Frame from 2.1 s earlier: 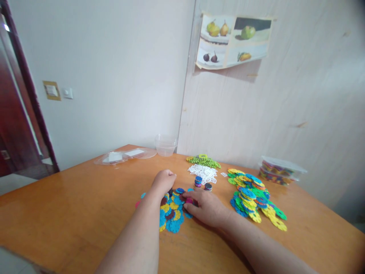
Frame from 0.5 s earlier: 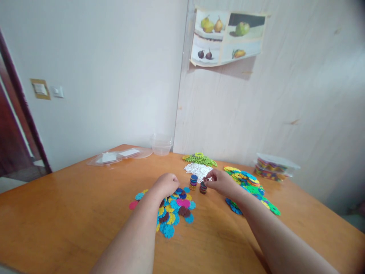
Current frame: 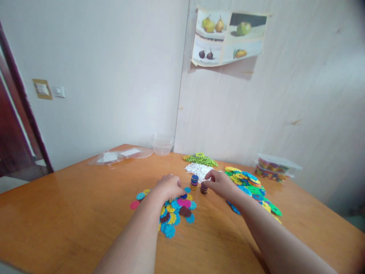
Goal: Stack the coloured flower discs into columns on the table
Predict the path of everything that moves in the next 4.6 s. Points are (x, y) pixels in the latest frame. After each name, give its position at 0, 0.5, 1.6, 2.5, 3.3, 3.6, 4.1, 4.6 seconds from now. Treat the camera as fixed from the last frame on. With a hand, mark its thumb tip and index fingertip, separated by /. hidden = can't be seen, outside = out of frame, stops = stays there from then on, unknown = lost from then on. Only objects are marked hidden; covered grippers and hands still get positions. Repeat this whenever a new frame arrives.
dark blue flower disc: (181, 189) (183, 187) (204, 182) (204, 185) hidden hidden hidden hidden
brown flower disc: hidden (183, 196) (183, 196) (185, 196) (190, 188) (203, 177) (204, 183) (204, 183)
left hand: (184, 194)/(180, 191) (181, 191)/(179, 193) (181, 192)/(181, 192) (185, 200)/(182, 198) (188, 187)/(187, 189) (185, 182)/(185, 185) (185, 189)/(186, 191) (189, 192)/(187, 190)
right hand: (205, 184)/(207, 182) (198, 192)/(196, 191) (205, 186)/(205, 181) (203, 182)/(203, 183) (192, 195)/(190, 190) (203, 181)/(203, 179) (205, 186)/(206, 181) (204, 186)/(206, 183)

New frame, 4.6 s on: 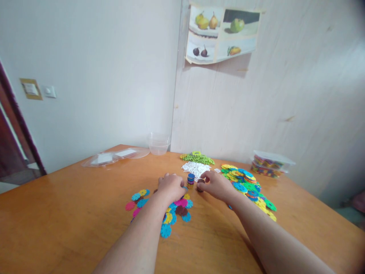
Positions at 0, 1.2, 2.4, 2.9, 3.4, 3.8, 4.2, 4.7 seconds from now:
light blue flower disc: (185, 190) (191, 180) (201, 181) (201, 181) (201, 181) (201, 181) hidden hidden
pink flower disc: (178, 202) (178, 202) (178, 202) (178, 202) (178, 201) (177, 201) (186, 188) (201, 180)
left hand: (186, 190)/(183, 189) (187, 179)/(186, 175) (178, 181)/(180, 181) (178, 187)/(179, 188) (178, 188)/(178, 188) (178, 189)/(179, 189) (177, 186)/(178, 187) (175, 186)/(176, 186)
right hand: (200, 184)/(202, 181) (191, 184)/(188, 180) (201, 184)/(201, 179) (182, 213)/(184, 201) (181, 206)/(184, 206) (180, 206)/(181, 202) (189, 193)/(188, 189) (202, 182)/(204, 179)

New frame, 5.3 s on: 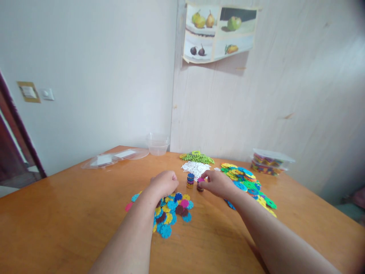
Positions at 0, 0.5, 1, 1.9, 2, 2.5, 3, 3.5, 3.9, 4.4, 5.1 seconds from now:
brown flower disc: (180, 210) (180, 210) (182, 205) (200, 181) (201, 181) (201, 180) hidden hidden hidden hidden hidden
pink flower disc: hidden hidden hidden (180, 210) (180, 210) (181, 208) (195, 180) (201, 179) (201, 180) (201, 180) hidden
pink flower disc: (185, 203) (185, 203) (185, 203) (185, 203) (185, 203) (185, 203) (185, 203) (185, 203) (185, 203) (183, 201) (201, 177)
right hand: (201, 184)/(203, 181) (189, 202)/(189, 198) (186, 210)/(185, 205) (202, 183)/(202, 182) (196, 193)/(196, 192) (183, 211)/(184, 208) (198, 184)/(198, 181) (201, 180)/(204, 177) (188, 206)/(190, 199) (187, 205)/(186, 202) (206, 174)/(210, 179)

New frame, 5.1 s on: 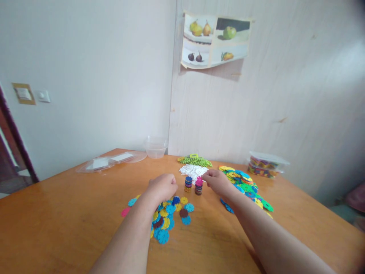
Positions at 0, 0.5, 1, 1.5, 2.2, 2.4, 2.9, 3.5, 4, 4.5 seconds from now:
light blue flower disc: (189, 207) (189, 207) (189, 207) (189, 207) (188, 206) (189, 207) (201, 180) stops
right hand: (204, 177)/(208, 182) (197, 183)/(201, 179) (198, 186)/(202, 187) (197, 181)/(201, 182) (195, 211)/(194, 206) (196, 202)/(196, 202) (205, 178)/(209, 182) (193, 198)/(196, 198) (184, 217)/(186, 212) (185, 219)/(186, 212)

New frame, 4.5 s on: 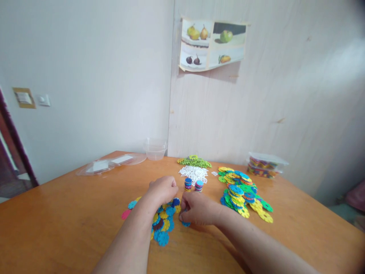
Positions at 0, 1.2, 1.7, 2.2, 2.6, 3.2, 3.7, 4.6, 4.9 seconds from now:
brown flower disc: (184, 212) (199, 183) (198, 183) (198, 183) (198, 183) (198, 183) hidden hidden hidden
yellow flower disc: (184, 202) (184, 202) (184, 202) (183, 201) (185, 201) (196, 179) (199, 180) stops
left hand: (175, 190)/(175, 191) (177, 189)/(174, 191) (176, 189)/(174, 191) (177, 189)/(175, 192) (177, 189)/(175, 192) (180, 185)/(181, 189) (198, 198)/(200, 195) (199, 204)/(202, 192) (199, 203)/(201, 191)
right hand: (185, 220)/(186, 214) (205, 180)/(206, 181) (203, 183)/(202, 184) (186, 204)/(189, 200) (188, 207)/(189, 200) (201, 181)/(200, 179) (204, 180)/(203, 179) (201, 186)/(201, 185) (202, 184)/(203, 181)

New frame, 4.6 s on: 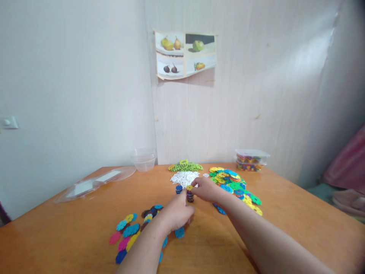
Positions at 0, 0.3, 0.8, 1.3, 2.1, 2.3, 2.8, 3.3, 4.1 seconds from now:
light blue flower disc: (180, 232) (180, 232) (180, 232) (180, 232) (189, 186) (189, 188) (189, 188) (189, 188) hidden
light blue flower disc: (181, 222) (181, 222) (181, 222) (181, 222) (181, 222) (181, 222) (181, 222) (181, 215) (190, 187)
left hand: (192, 212)/(194, 198) (191, 211)/(193, 198) (173, 189)/(174, 183) (173, 187)/(174, 184) (174, 187)/(175, 187) (178, 192)/(179, 189) (174, 191)/(176, 186) (173, 189)/(174, 185) (172, 188)/(173, 184)
right hand: (193, 192)/(193, 190) (193, 190)/(194, 187) (187, 232)/(181, 222) (186, 238)/(182, 230) (193, 185)/(194, 185) (194, 184)/(195, 184) (187, 226)/(185, 221) (186, 213)/(184, 211) (193, 183)/(196, 183)

